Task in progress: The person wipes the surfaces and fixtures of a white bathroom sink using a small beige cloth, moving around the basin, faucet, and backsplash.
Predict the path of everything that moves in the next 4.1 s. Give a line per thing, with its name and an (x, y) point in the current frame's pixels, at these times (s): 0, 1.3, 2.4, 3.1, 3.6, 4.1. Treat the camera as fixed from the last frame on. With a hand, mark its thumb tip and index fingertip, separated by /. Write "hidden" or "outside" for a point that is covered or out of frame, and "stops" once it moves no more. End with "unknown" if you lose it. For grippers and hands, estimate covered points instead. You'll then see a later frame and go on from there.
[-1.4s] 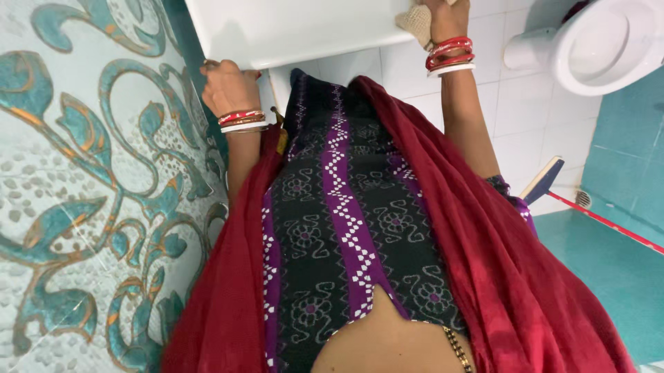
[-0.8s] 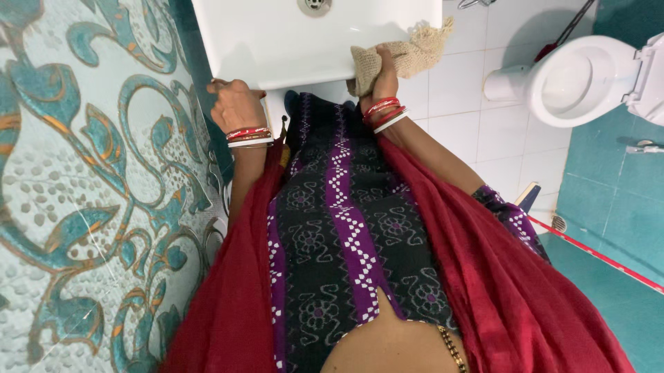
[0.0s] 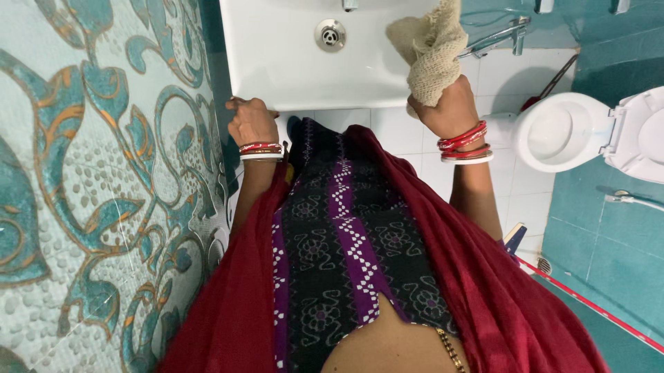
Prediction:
beige woven cloth: (431, 50) (272, 49) (429, 11) outside outside outside
left hand: (269, 112)/(260, 111) (264, 115)/(254, 112) (272, 117)/(262, 118) (275, 112)/(255, 106) (266, 110)/(247, 106) (258, 110)/(244, 107)
right hand: (410, 95)/(412, 74) (263, 84)/(263, 68) (401, 55)/(430, 16) (347, 26)/outside outside outside

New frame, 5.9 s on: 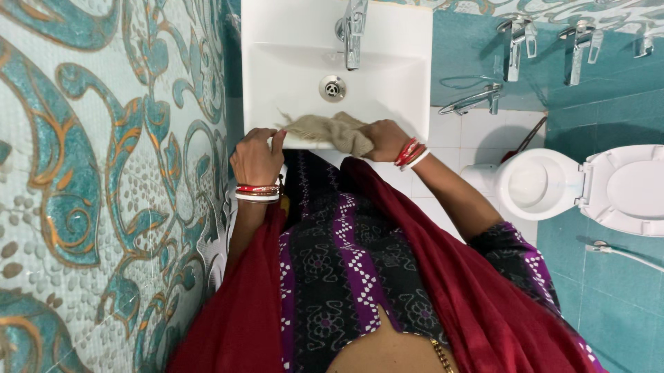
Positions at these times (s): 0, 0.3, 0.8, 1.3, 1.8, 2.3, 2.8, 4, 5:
beige woven cloth: (332, 132) (364, 113) (292, 98) (284, 80) (332, 81) (383, 85) (377, 103) (283, 114) (288, 76)
left hand: (281, 131)/(274, 133) (284, 146)/(251, 126) (277, 148)/(256, 126) (277, 148)/(257, 126) (280, 149)/(260, 126) (281, 149)/(260, 126) (281, 150)/(258, 127) (282, 150)/(239, 119) (280, 145)/(237, 114)
right hand: (358, 156)/(358, 137) (373, 141)/(390, 137) (298, 136)/(307, 112) (285, 113)/(290, 87) (332, 103)/(343, 83) (375, 112)/(398, 82) (374, 130)/(392, 129) (287, 135)/(295, 141) (276, 101)/(278, 93)

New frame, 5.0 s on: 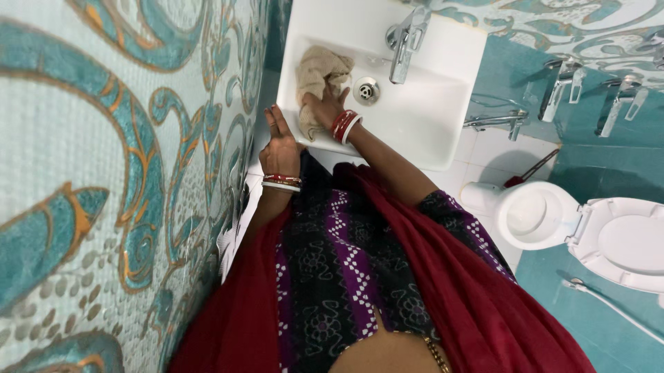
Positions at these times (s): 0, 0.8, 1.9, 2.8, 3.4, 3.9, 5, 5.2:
beige woven cloth: (321, 76) (306, 107) (415, 124) (367, 88) (299, 84) (322, 76) (398, 112) (381, 114)
left hand: (303, 143)/(268, 106) (292, 139)/(261, 102) (365, 146)/(342, 131) (335, 110)/(318, 133) (324, 115)/(319, 116) (324, 111)/(319, 112) (329, 111)/(321, 124) (328, 111)/(322, 122)
right hand: (305, 98)/(307, 90) (313, 129)/(307, 124) (413, 153)/(428, 128) (359, 111)/(380, 87) (316, 110)/(310, 86) (330, 97)/(340, 78) (402, 146)/(407, 136) (379, 145)/(387, 138)

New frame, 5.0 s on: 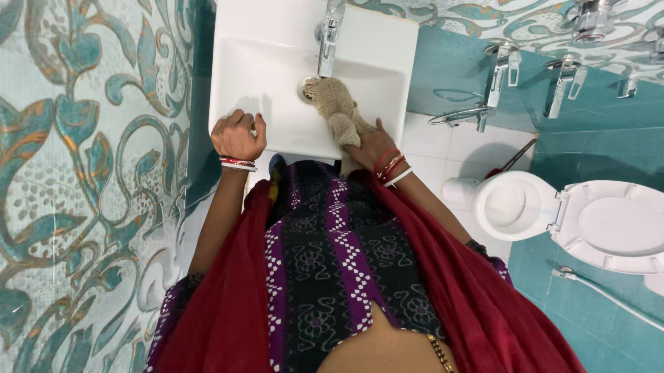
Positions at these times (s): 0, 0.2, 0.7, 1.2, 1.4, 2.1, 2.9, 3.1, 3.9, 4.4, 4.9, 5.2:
beige woven cloth: (338, 111) (321, 115) (311, 123) (368, 127) (372, 114) (387, 69) (346, 53) (353, 55) (374, 119) (384, 87) (395, 56) (395, 59)
right hand: (344, 146)/(352, 135) (320, 146)/(332, 139) (323, 159)/(319, 145) (376, 168)/(394, 133) (374, 144)/(402, 109) (389, 71)/(429, 51) (337, 86)/(352, 24) (347, 86)/(369, 24) (380, 159)/(411, 125) (392, 96)/(407, 93) (411, 34)/(414, 40) (414, 33)/(410, 39)

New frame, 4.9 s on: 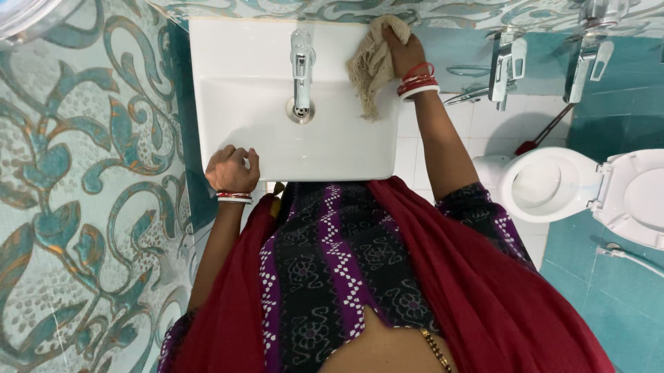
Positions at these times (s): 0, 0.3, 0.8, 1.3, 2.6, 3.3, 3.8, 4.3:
beige woven cloth: (373, 58) (375, 59) (378, 84) (378, 107) (355, 156) (396, 131) (378, 138) (316, 134)
left hand: (251, 150)/(246, 160) (252, 151)/(246, 160) (250, 152)/(245, 161) (251, 150)/(247, 157) (248, 152)/(245, 160) (219, 157)/(200, 143) (202, 155)/(198, 141) (191, 156)/(190, 143)
right hand: (385, 33)/(392, 36) (389, 30)/(388, 34) (390, 66)/(386, 65) (386, 113)/(396, 115) (331, 168)/(331, 162) (390, 163)/(386, 149) (376, 185)/(370, 160) (320, 182)/(312, 154)

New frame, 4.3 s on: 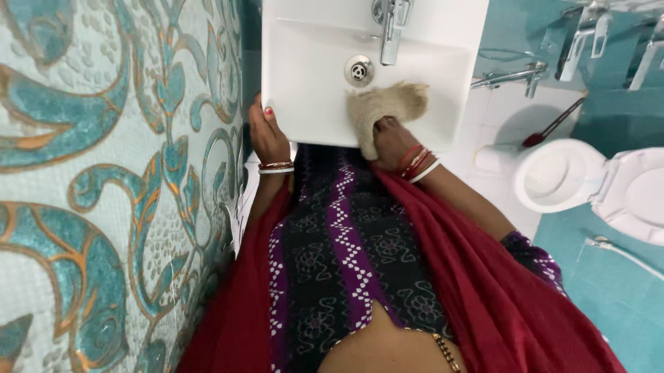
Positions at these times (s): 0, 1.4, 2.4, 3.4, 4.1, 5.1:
beige woven cloth: (382, 108) (343, 72) (419, 114) (334, 98) (349, 2) outside
left hand: (267, 105)/(262, 91) (268, 107)/(264, 95) (272, 110)/(268, 98) (267, 109)/(266, 96) (259, 107)/(256, 92) (258, 124)/(244, 101)
right hand: (375, 158)/(372, 128) (321, 96)/(346, 97) (391, 133)/(404, 139) (304, 139)/(322, 131) (308, 23)/(328, 21) (259, 52)/(275, 33)

